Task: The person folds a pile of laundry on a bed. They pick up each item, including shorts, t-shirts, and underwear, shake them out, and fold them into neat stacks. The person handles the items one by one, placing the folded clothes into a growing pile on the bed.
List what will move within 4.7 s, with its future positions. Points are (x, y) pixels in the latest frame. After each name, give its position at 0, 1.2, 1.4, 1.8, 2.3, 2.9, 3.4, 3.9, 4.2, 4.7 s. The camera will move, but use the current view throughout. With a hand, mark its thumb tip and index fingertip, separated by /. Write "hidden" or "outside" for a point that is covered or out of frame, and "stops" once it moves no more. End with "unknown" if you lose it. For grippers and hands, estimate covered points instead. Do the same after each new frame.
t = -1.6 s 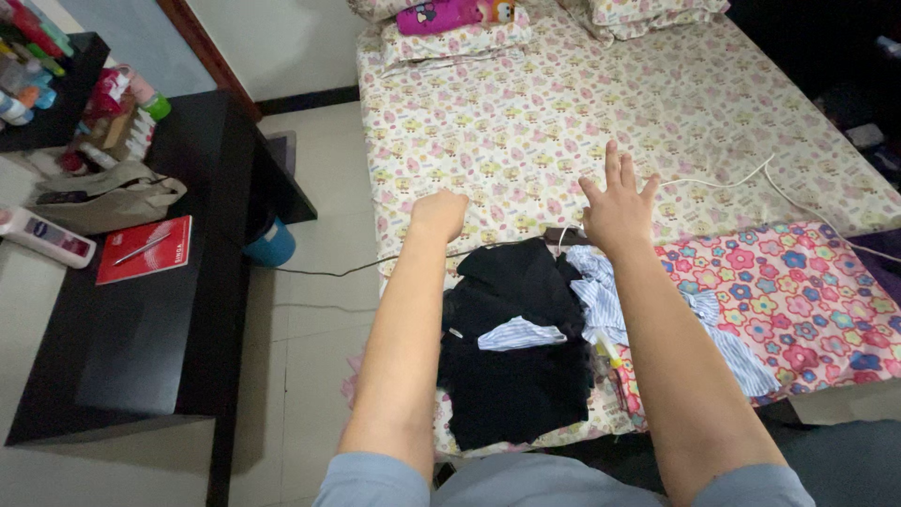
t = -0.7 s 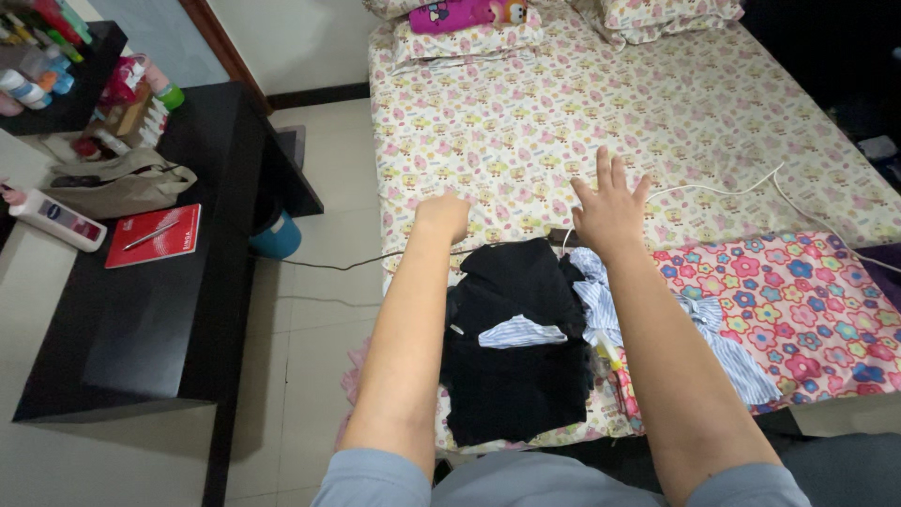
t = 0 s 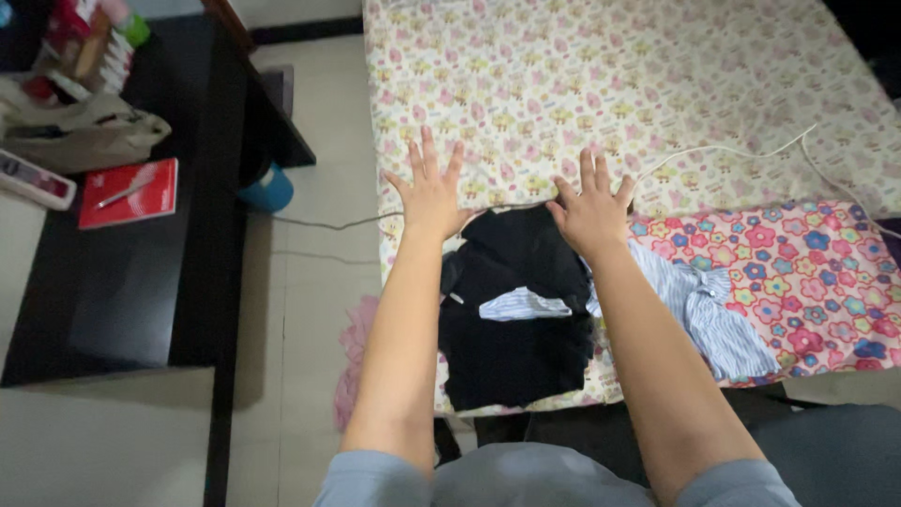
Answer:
dark gray shorts: (450, 273) (455, 269) (457, 276) (415, 257) (423, 275) (402, 317) (470, 291) (428, 326) (348, 336) (180, 220)
left hand: (475, 213)/(459, 142) (457, 282)/(441, 272) (444, 277)/(434, 277) (379, 229)/(373, 225) (438, 235)/(430, 221) (449, 170)/(434, 153) (483, 167)/(450, 89) (409, 280)/(415, 216) (328, 254)/(296, 192) (166, 126)/(155, 78)
right hand: (550, 207)/(560, 180) (512, 267)/(519, 233) (515, 266)/(522, 233) (513, 269)/(524, 239) (421, 227)/(427, 172) (464, 224)/(477, 178) (517, 167)/(520, 143) (495, 174)/(492, 100) (510, 166)/(479, 69) (360, 145)/(367, 112)

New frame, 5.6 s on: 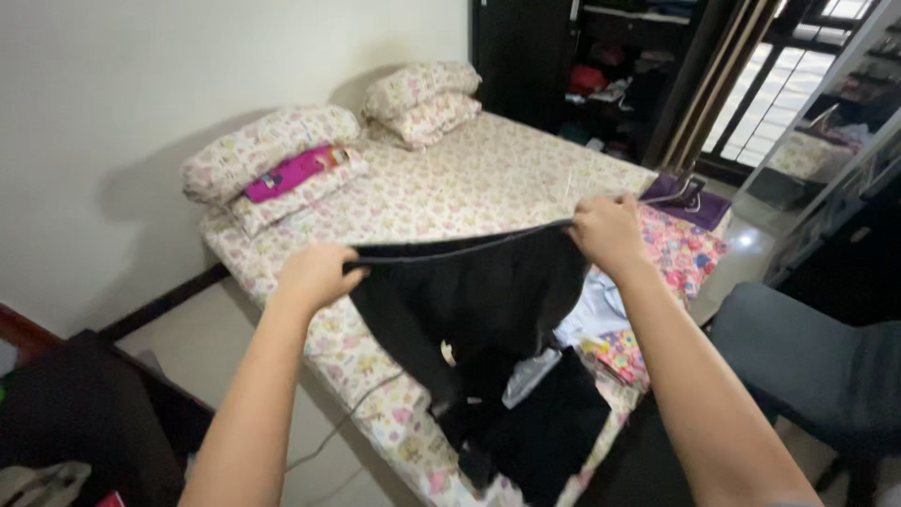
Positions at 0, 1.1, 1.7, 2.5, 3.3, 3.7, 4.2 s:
dark gray shorts: (467, 303) (425, 244) (460, 207) (425, 259) (391, 151) (362, 182) (389, 207)
left hand: (364, 271)/(356, 263) (415, 126)/(410, 110) (344, 147)/(352, 146) (345, 139)/(345, 123) (315, 91)/(315, 86) (302, 75)/(309, 76) (348, 127)/(349, 121)
right hand: (566, 232)/(578, 228) (456, 204)/(450, 173) (546, 145)/(546, 132) (540, 139)/(567, 157) (449, 145)/(454, 135) (430, 149)/(441, 142) (448, 165)/(454, 158)

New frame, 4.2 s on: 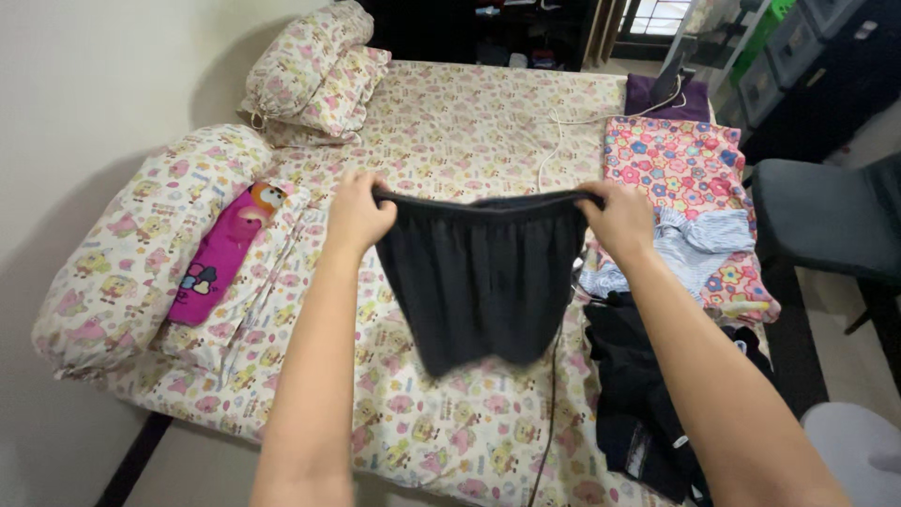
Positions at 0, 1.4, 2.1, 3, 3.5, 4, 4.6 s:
dark gray shorts: (479, 279) (463, 326) (455, 334) stops
navy shorts with lettered side stripe: (645, 453) (645, 453) (645, 453) (645, 453) (699, 448) (719, 395) (705, 311)
black garment with small white tag: (633, 373) (633, 373) (633, 373) (678, 312) (706, 281) outside outside
left hand: (384, 198)/(380, 189) (475, 325)/(462, 281) (623, 376)/(606, 373) (718, 398)/(705, 360) (674, 452)/(648, 454) (704, 358)/(698, 343) (680, 274)/(683, 276)
right hand: (577, 201)/(579, 188) (521, 331)/(529, 305) (665, 392)/(702, 362) (733, 411)/(740, 411) (714, 387)/(727, 368) (700, 400)/(692, 392) (710, 292)/(675, 289)

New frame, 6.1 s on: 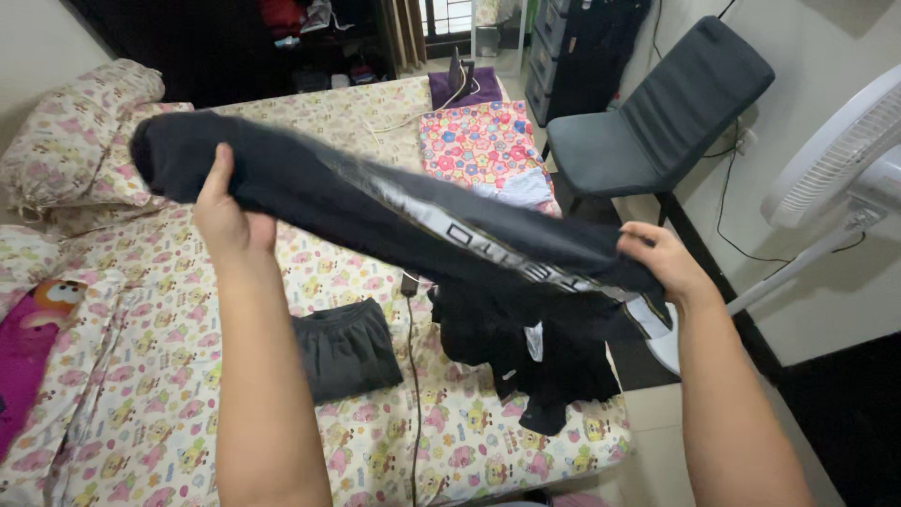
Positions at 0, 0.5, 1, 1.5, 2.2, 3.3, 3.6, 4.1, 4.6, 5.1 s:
navy shorts with lettered side stripe: (422, 232) (462, 267) (457, 242) (397, 280) (432, 369) (357, 301) (406, 389) (428, 416) (419, 412) (419, 412)
black t-shirt with white print: (580, 359) (580, 359) (580, 359) (580, 359) (580, 359) (580, 359) (580, 359) (580, 359) (580, 359) (576, 336)
left hand: (224, 149)/(224, 131) (346, 277)/(326, 266) (481, 338)/(448, 279) (327, 295)/(332, 266) (379, 343)/(401, 331) (304, 323)/(279, 298) (357, 429)/(356, 410) (404, 402)/(394, 369) (481, 368)/(487, 353) (524, 364)/(529, 356)
right hand: (618, 242)/(613, 235) (536, 192)/(519, 181) (482, 172)/(493, 143) (526, 227)/(500, 206) (478, 296)/(464, 296) (441, 300)/(442, 271) (472, 399)/(467, 383) (507, 340)/(510, 326) (548, 328)/(561, 320) (584, 362)/(595, 357)

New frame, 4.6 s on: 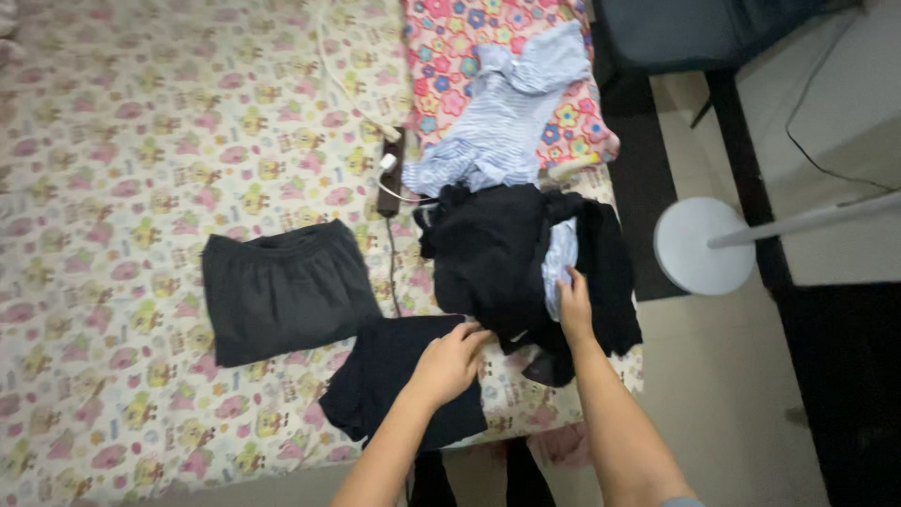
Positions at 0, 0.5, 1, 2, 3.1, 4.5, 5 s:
black t-shirt with white print: (608, 279) (586, 279) (580, 286) (753, 340) (419, 397) (257, 406) (369, 357)
left hand: (480, 356)/(487, 334) (534, 351)/(540, 338) (539, 362)/(550, 358) (700, 372)/(680, 270) (393, 343)/(361, 313) outside outside
right hand: (558, 278)/(575, 265) (592, 311)/(605, 305) (595, 348)/(605, 332) (871, 309)/(856, 301) (410, 341)/(408, 331) (653, 253)/(625, 222) (499, 292)/(460, 308)

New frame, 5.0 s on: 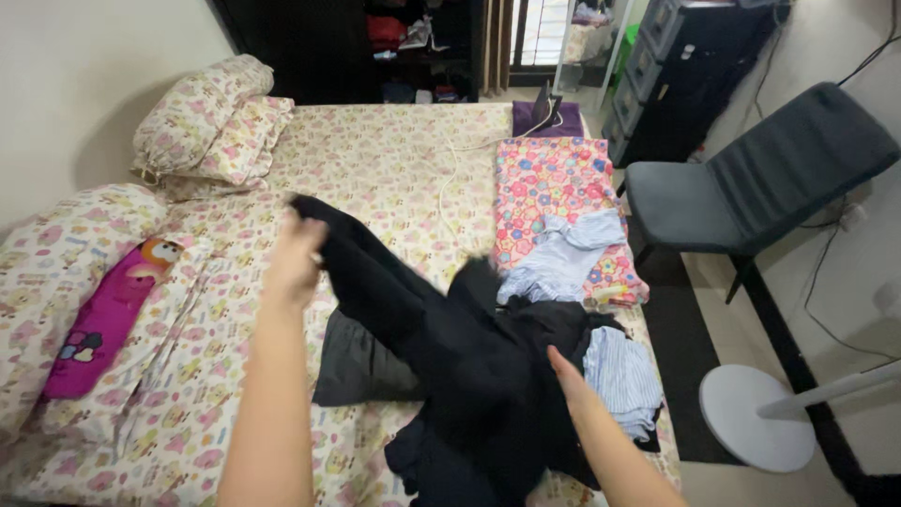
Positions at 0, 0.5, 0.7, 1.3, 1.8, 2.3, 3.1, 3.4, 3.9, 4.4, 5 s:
black t-shirt with white print: (458, 352) (483, 355) (470, 376) (485, 343) (475, 336) (493, 338) (509, 347) (498, 336) (504, 342) (517, 338) (511, 347)
left hand: (318, 221)/(311, 205) (482, 367)/(457, 335) (456, 323)/(449, 326) (432, 275)/(435, 273) (385, 275)/(393, 263) (474, 354)/(439, 253) (473, 314)/(463, 287) (452, 272)/(456, 261) (462, 304)/(464, 291) (481, 335)/(477, 307) (479, 329)/(486, 302)
right hand: (547, 346)/(517, 357) (504, 268)/(482, 281) (468, 339)/(469, 305) (530, 277)/(531, 270) (543, 340)/(552, 288) (556, 291)/(558, 268) (579, 300)/(577, 270) (519, 341)/(525, 305) (546, 313)/(547, 285) (569, 285)/(563, 266) (565, 327)/(548, 310)

